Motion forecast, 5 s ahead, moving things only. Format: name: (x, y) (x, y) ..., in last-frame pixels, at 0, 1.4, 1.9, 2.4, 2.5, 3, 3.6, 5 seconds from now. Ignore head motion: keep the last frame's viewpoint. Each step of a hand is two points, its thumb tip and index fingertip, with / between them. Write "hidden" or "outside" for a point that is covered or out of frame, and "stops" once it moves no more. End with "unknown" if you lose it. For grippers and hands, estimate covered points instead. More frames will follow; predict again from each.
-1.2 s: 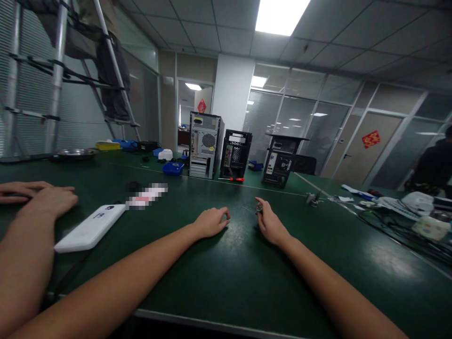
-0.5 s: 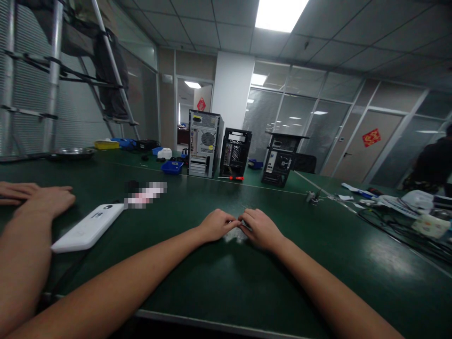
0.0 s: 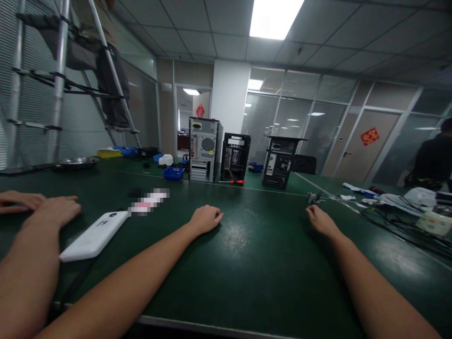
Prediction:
small dark metal clip: hidden hidden (328, 227) (330, 228) (330, 228) hidden hidden (253, 216)

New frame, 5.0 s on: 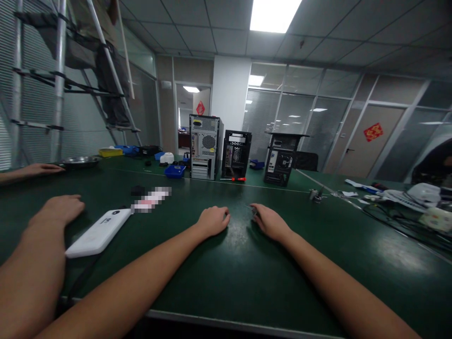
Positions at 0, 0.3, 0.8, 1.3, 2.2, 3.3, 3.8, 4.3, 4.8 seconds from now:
small dark metal clip: (254, 213) (251, 217) (244, 225) (278, 223) (324, 221) (324, 220) (323, 221) (323, 221) (320, 216)
left hand: (230, 216)/(228, 216) (234, 217)/(232, 216) (245, 224)/(239, 231) (233, 215)/(229, 223) stops
right hand: (256, 217)/(250, 207) (263, 212)/(259, 204) (242, 229)/(242, 225) (300, 206)/(298, 207) unknown

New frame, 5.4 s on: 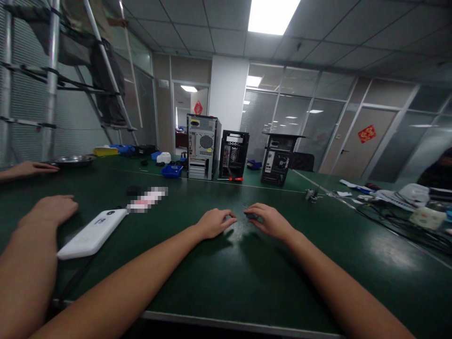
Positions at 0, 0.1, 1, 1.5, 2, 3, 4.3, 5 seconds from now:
small dark metal clip: (251, 216) (242, 221) (255, 212) (241, 222) (272, 221) (321, 220) hidden (319, 216)
left hand: (236, 220)/(235, 219) (237, 222)/(236, 220) (235, 221)/(233, 222) (239, 223)/(235, 228) (235, 219)/(230, 226) stops
right hand: (252, 222)/(244, 213) (246, 227)/(237, 218) (251, 218)/(248, 205) (240, 224)/(240, 221) (309, 206)/(306, 206) (327, 206)/(327, 205) (324, 215)/(324, 216) (315, 218)/(316, 212)

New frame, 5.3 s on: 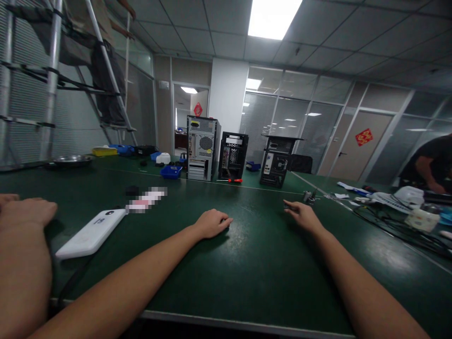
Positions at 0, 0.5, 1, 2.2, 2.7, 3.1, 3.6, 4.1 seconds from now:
small dark metal clip: (293, 220) (239, 226) (240, 226) (240, 223) (283, 218) (308, 216) (315, 221) (315, 221)
right hand: (286, 211)/(283, 201) (238, 232)/(231, 223) (240, 230)/(232, 222) (237, 225)/(237, 223) (295, 204)/(292, 206) (311, 210)/(308, 214) (320, 209)/(322, 208) (317, 211)/(319, 211)

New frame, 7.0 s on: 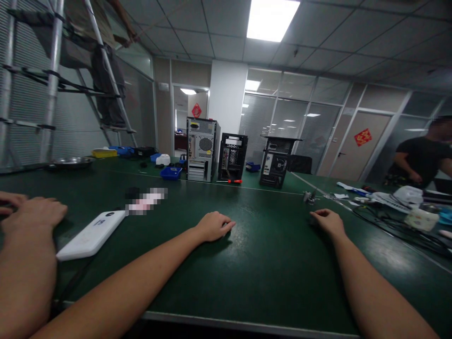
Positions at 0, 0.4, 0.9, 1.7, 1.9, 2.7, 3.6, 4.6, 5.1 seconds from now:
small dark metal clip: (313, 220) (312, 216) (290, 219) (240, 226) (241, 225) (239, 224) hidden (314, 217) (313, 218)
right hand: (312, 213)/(316, 215) (307, 218)/(312, 214) (269, 212)/(265, 204) (240, 234)/(234, 222) (242, 231)/(235, 218) (238, 228)/(238, 226) (309, 208)/(307, 210) (314, 213)/(314, 212) (319, 213)/(318, 211)

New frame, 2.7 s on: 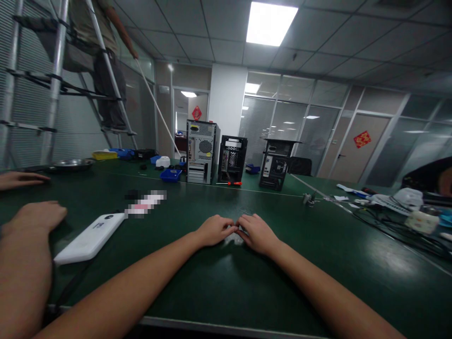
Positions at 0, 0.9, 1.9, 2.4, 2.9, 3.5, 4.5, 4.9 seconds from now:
small dark metal clip: (239, 227) hidden (313, 219) (313, 221) (313, 221) (313, 221) (314, 224) (313, 220)
right hand: (237, 231)/(238, 229) (309, 211)/(307, 213) (314, 215)/(314, 215) (319, 216)/(318, 213) (315, 217)/(313, 215) (314, 217)/(315, 216) (312, 218)/(315, 219) (308, 222)/(310, 217)

